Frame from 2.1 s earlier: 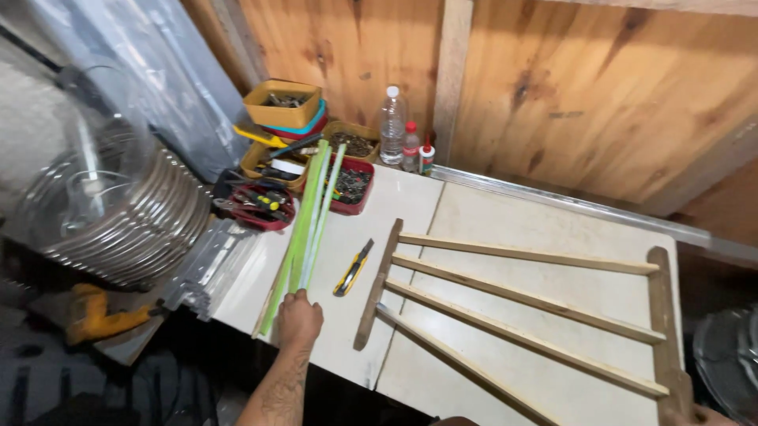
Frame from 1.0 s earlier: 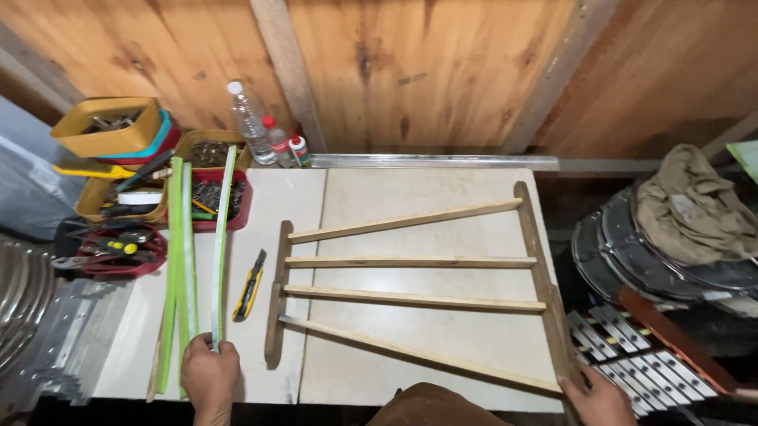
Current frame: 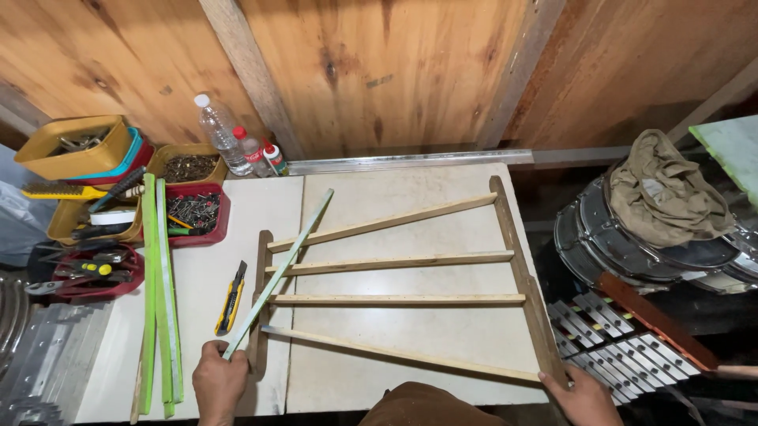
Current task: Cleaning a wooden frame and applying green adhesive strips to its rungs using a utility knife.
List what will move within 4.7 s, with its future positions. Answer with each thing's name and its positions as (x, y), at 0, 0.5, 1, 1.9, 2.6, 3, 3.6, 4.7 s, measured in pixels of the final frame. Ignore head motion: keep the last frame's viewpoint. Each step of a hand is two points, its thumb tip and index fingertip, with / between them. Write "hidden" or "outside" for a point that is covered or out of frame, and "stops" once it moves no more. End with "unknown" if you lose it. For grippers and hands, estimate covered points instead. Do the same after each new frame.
wooden frame with four rungs: (397, 282) (397, 282) (397, 282) (397, 282) (394, 282) (399, 282) (400, 281) (429, 320)
green adhesive strip: (277, 272) (303, 264) (488, 341) (487, 265) (505, 289) (507, 283) (503, 286) (561, 359)
left hand: (235, 354)/(226, 348) (264, 335)/(264, 327) (390, 362)/(390, 349) (345, 347)/(354, 369) (385, 335)/(393, 351) (423, 343)/(429, 374) (428, 349)/(442, 373) outside
right hand: (540, 371)/(559, 366) (536, 357)/(557, 339) (488, 351)/(477, 327) (552, 331)/(554, 321) (565, 353)/(572, 345) (564, 343)/(571, 341) (539, 350)/(557, 329) outside

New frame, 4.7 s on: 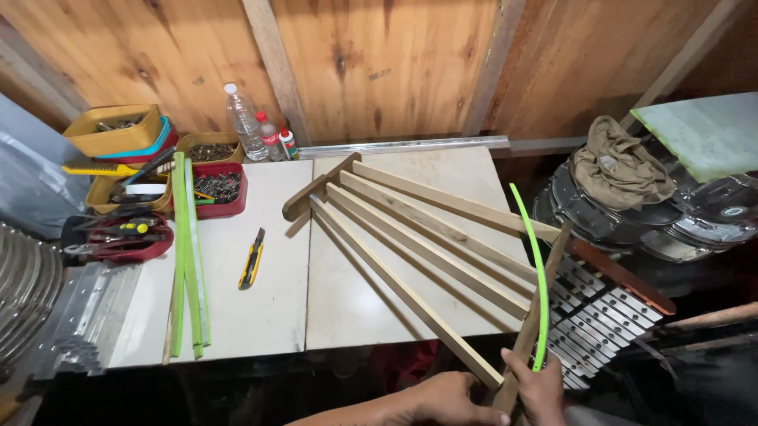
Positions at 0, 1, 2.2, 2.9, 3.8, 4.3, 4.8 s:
wooden frame with four rungs: (432, 254) (371, 255) (415, 221) (382, 222) (360, 224) (394, 221) (421, 223)
green adhesive strip: (541, 275) (576, 212) hidden hidden (449, 257) (569, 240) (563, 204)
left hand: (508, 417)/(486, 395) (245, 403)/(285, 410) (228, 281)/(240, 272) (261, 258)/(256, 255) (312, 311)/(266, 279) (303, 290)/(298, 259) (315, 280)/(304, 261)
right hand: (506, 352)/(526, 355) (563, 246)/(547, 254) (582, 272)/(572, 278) unknown

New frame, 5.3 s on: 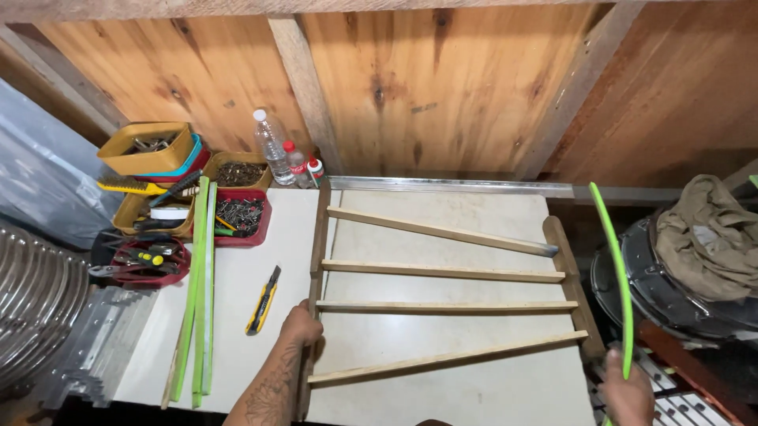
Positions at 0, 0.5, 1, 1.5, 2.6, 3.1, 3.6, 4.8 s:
green adhesive strip: (625, 298) (628, 324) (627, 330) (634, 333) (627, 329) (622, 327) (606, 334) (596, 331)
left hand: (313, 325)/(313, 304) (306, 328)/(302, 297) (312, 335)/(304, 301) (312, 336)/(314, 318) (305, 335)/(306, 330) (303, 348)/(301, 336) (302, 351)/(303, 342) (303, 346)/(302, 342)
right hand: (614, 347)/(606, 372) (609, 362)/(605, 383) (615, 367)/(614, 377) (616, 372)/(615, 383) (608, 368)/(601, 380) (607, 367)/(602, 377) (593, 346)/(590, 357) (591, 345)/(578, 352)

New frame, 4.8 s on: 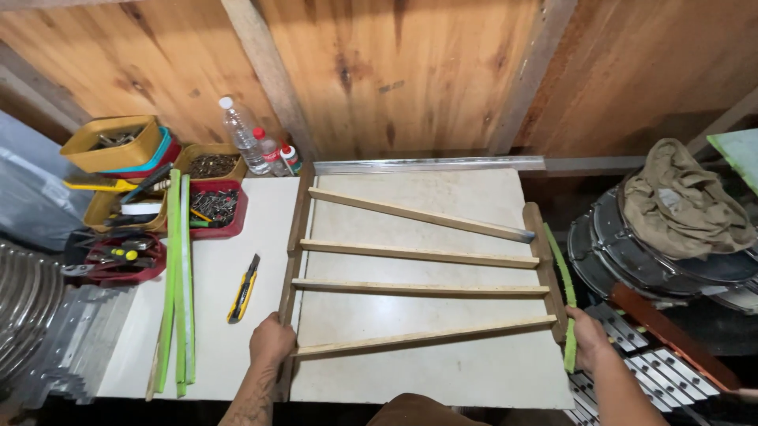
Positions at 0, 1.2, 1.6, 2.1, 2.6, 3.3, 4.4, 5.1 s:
wooden frame with four rungs: (419, 271) (417, 275) (411, 263) (410, 257) (409, 259) stops
green adhesive strip: (570, 293) (598, 297) (586, 282) (578, 279) (575, 284) (554, 252) (385, 323) (387, 323)
left hand: (285, 329)/(284, 326) (278, 359)/(273, 351) (273, 352)/(274, 347) (274, 348)/(273, 337) (272, 358)/(269, 344) (278, 357)/(254, 334) (335, 338)/(340, 326) (337, 339)/(341, 319)
right hand: (566, 306)/(555, 315) (573, 322)/(572, 338) (564, 304)/(563, 320) (560, 298)/(559, 312) (562, 307)/(562, 318) (539, 308)/(550, 300) (497, 312)/(492, 295) (458, 350)/(452, 306)

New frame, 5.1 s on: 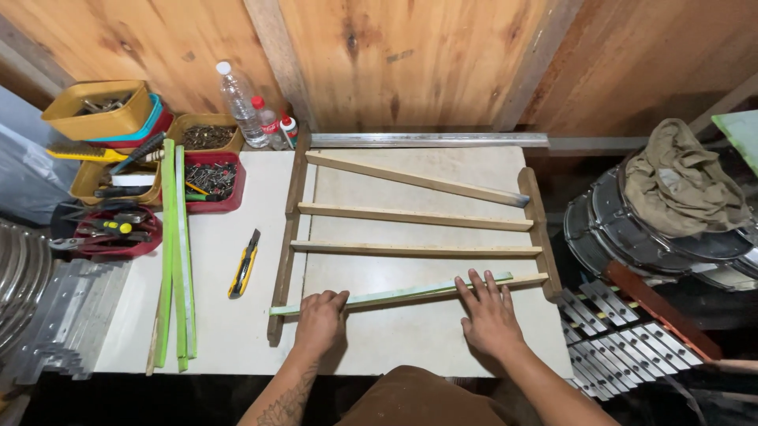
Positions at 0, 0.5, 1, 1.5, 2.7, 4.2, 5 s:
left hand: (343, 310)/(347, 291) (343, 311)/(347, 293) (341, 326)/(333, 287) (332, 341)/(325, 296) (333, 341)/(326, 296) (332, 343)/(326, 296) (339, 345)/(325, 301)

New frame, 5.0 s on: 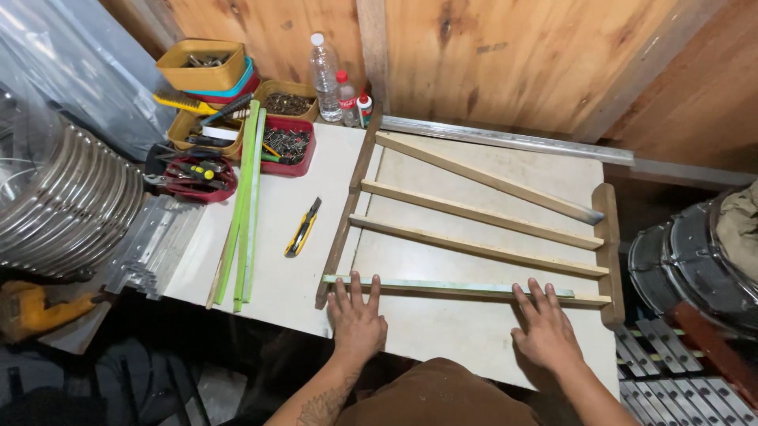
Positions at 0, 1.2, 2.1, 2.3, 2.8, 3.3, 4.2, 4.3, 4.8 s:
left hand: (380, 321)/(375, 275) (380, 324)/(381, 279) (369, 320)/(374, 277) (363, 319)/(370, 275) (363, 315)/(367, 277) (361, 316)/(368, 277) (366, 314)/(367, 276) (369, 312)/(372, 275) (373, 320)/(382, 276)
right hand: (513, 331)/(517, 284) (517, 333)/(524, 286) (511, 332)/(523, 285) (510, 332)/(522, 286) (515, 326)/(523, 286) (471, 329)/(466, 285) stops

